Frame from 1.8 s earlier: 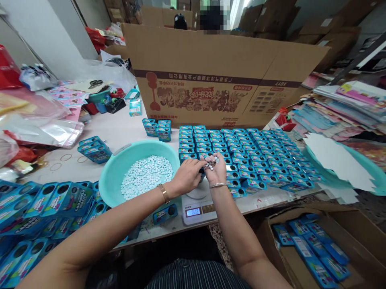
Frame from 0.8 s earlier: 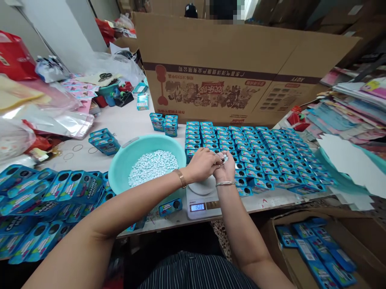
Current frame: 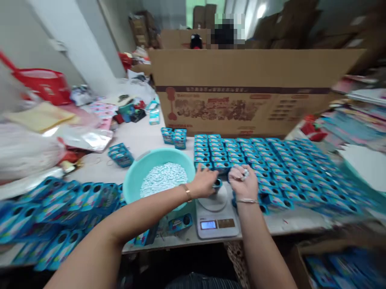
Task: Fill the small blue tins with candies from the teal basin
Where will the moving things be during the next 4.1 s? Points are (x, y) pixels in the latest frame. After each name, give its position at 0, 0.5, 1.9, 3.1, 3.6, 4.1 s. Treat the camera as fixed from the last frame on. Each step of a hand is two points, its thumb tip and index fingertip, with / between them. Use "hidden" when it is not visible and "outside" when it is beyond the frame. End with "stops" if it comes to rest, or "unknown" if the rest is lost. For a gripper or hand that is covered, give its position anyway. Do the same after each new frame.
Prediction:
handful of pale blue candies: (244, 174) (258, 179) (264, 185) (270, 199) (242, 176) (236, 173)
small blue tin: (215, 185) (126, 146) (117, 148) stops
small blue tin: (168, 138) (168, 138) (161, 136) (214, 187) stops
small blue tin: (167, 131) (167, 131) (160, 130) (192, 192) (162, 267) (184, 251)
left hand: (215, 191)/(218, 178) (117, 147)/(119, 142) (162, 138)/(161, 130) (194, 207)/(202, 186) (159, 274)/(167, 250) (168, 261)/(189, 240)
right hand: (241, 165)/(248, 173) (250, 170)/(261, 174) (259, 178)/(267, 184) (270, 186)/(275, 193) (245, 160)/(242, 171) (241, 158)/(237, 169)

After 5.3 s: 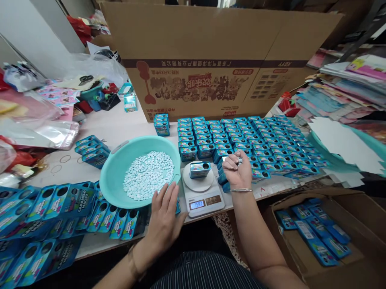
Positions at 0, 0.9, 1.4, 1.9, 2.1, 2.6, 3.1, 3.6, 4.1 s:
handful of pale blue candies: (238, 162) (210, 171) (210, 170) (225, 167) (237, 165) (240, 166) (240, 166) (243, 166) (247, 167)
small blue tin: (200, 169) (206, 165) (210, 159) (205, 170) (204, 172) (203, 173) (206, 172) (150, 124) (115, 136)
small blue tin: (177, 208) (169, 212) stops
left hand: (182, 206)/(181, 185) (195, 168)/(203, 167) (198, 164)/(203, 164) (198, 171)/(201, 166) (199, 178)/(201, 168) (202, 178)/(200, 146) (205, 182)/(206, 159) (148, 126)/(144, 119) (120, 134)/(115, 130)
right hand: (238, 148)/(239, 157) (213, 158)/(213, 160) (213, 157)/(215, 159) (232, 156)/(233, 159) (242, 157)/(243, 158) (244, 157)/(246, 158) (243, 157)/(246, 158) (244, 158)/(248, 156) (246, 162)/(252, 159)

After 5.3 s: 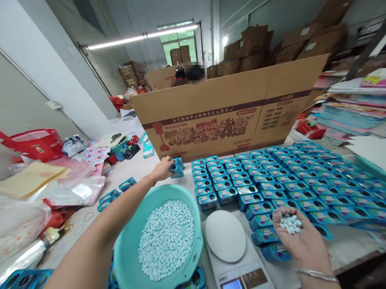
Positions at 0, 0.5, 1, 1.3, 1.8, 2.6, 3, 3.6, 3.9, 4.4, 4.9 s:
handful of pale blue candies: (291, 224) (304, 243) (320, 253) (300, 240) (262, 215) (237, 205) (239, 202) (281, 216) (292, 223) (293, 223) (278, 228)
small blue tin: (177, 170) (225, 227) (225, 232) (223, 223) (223, 223) (223, 223) (223, 223) (223, 223) (223, 223) (223, 223) (228, 226)
small blue tin: (177, 164) (226, 220) (227, 234) outside outside outside outside (164, 240) (177, 241) (175, 244) (174, 247)
left hand: (174, 173)/(174, 167) (225, 230)/(221, 222) (228, 250)/(223, 236) outside outside outside outside (166, 245)/(162, 229) (175, 247)/(175, 234) (199, 235)/(197, 215) (226, 221)/(225, 221)
right hand: (290, 213)/(293, 211) (304, 225)/(311, 229) (316, 232)/(324, 238) (291, 218)/(301, 227) (257, 193)/(259, 207) (237, 182)/(237, 196) (237, 183)/(238, 194) (273, 197)/(282, 208) (284, 203)/(292, 215) (286, 205)/(294, 216) (270, 209)/(278, 221)

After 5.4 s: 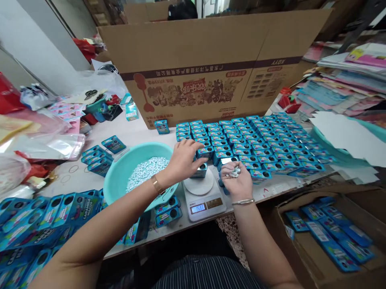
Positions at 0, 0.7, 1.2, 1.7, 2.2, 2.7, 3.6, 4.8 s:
handful of pale blue candies: (235, 172) (252, 167) (252, 167) (253, 168) (252, 173) (252, 179) (226, 159) (222, 169)
small blue tin: (199, 171) (140, 124) (119, 146) (110, 141) stops
small blue tin: (162, 126) (162, 126) (162, 126) (163, 127) (194, 159) (200, 174) (200, 174) (200, 160)
left hand: (208, 161)/(205, 150) (140, 126)/(136, 122) (123, 143)/(121, 136) (163, 128)/(163, 122) (191, 157)/(186, 153) (194, 172)/(187, 132) (197, 180)/(194, 160) (198, 167)/(199, 155)
right hand: (234, 159)/(238, 165) (246, 160)/(254, 161) unknown

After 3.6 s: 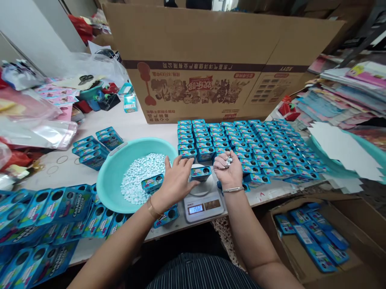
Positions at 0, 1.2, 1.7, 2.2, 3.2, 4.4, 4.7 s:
handful of pale blue candies: (229, 161) (223, 171) (236, 171) (249, 177) (253, 190) (251, 183) (251, 185)
small blue tin: (153, 184) (153, 184) (153, 184) (153, 184) (156, 180) (197, 178) (198, 177)
small blue tin: (200, 173) (203, 161) (142, 120) (127, 126) stops
left hand: (197, 181)/(195, 160) (202, 167)/(202, 155) (141, 124)/(140, 114) (133, 124)/(126, 117) (152, 184)/(152, 182) (192, 184)/(189, 150) (197, 187)/(197, 158)
right hand: (228, 149)/(230, 155) (225, 158)/(228, 163) (232, 163)/(238, 164) (244, 171)/(252, 170) (253, 178)/(258, 182) (250, 171)/(254, 175) (252, 172)/(256, 176)

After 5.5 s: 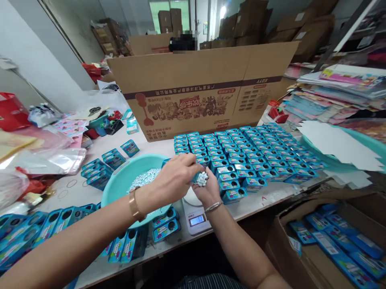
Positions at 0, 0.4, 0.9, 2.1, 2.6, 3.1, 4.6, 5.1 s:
handful of pale blue candies: (201, 178) (204, 181) (205, 180) (229, 179) (231, 178) (224, 180) (230, 180) (233, 180)
small blue tin: (196, 168) (176, 164) (176, 166) (191, 182) (193, 181) (196, 180) (198, 179) (193, 184)
left hand: (190, 178)/(199, 175) (200, 181)/(202, 183) (195, 179)/(204, 176) (186, 185)/(178, 157) (193, 189)/(191, 166) (192, 185)/(195, 177) (196, 185)/(196, 175) (193, 187)/(181, 159)
right hand: (203, 167)/(201, 168) (200, 168)/(200, 169) (206, 168)/(206, 168) (231, 169)/(231, 168) (231, 167)/(231, 170) (227, 170)/(227, 172) (233, 171)/(234, 170) (233, 169)/(235, 172)

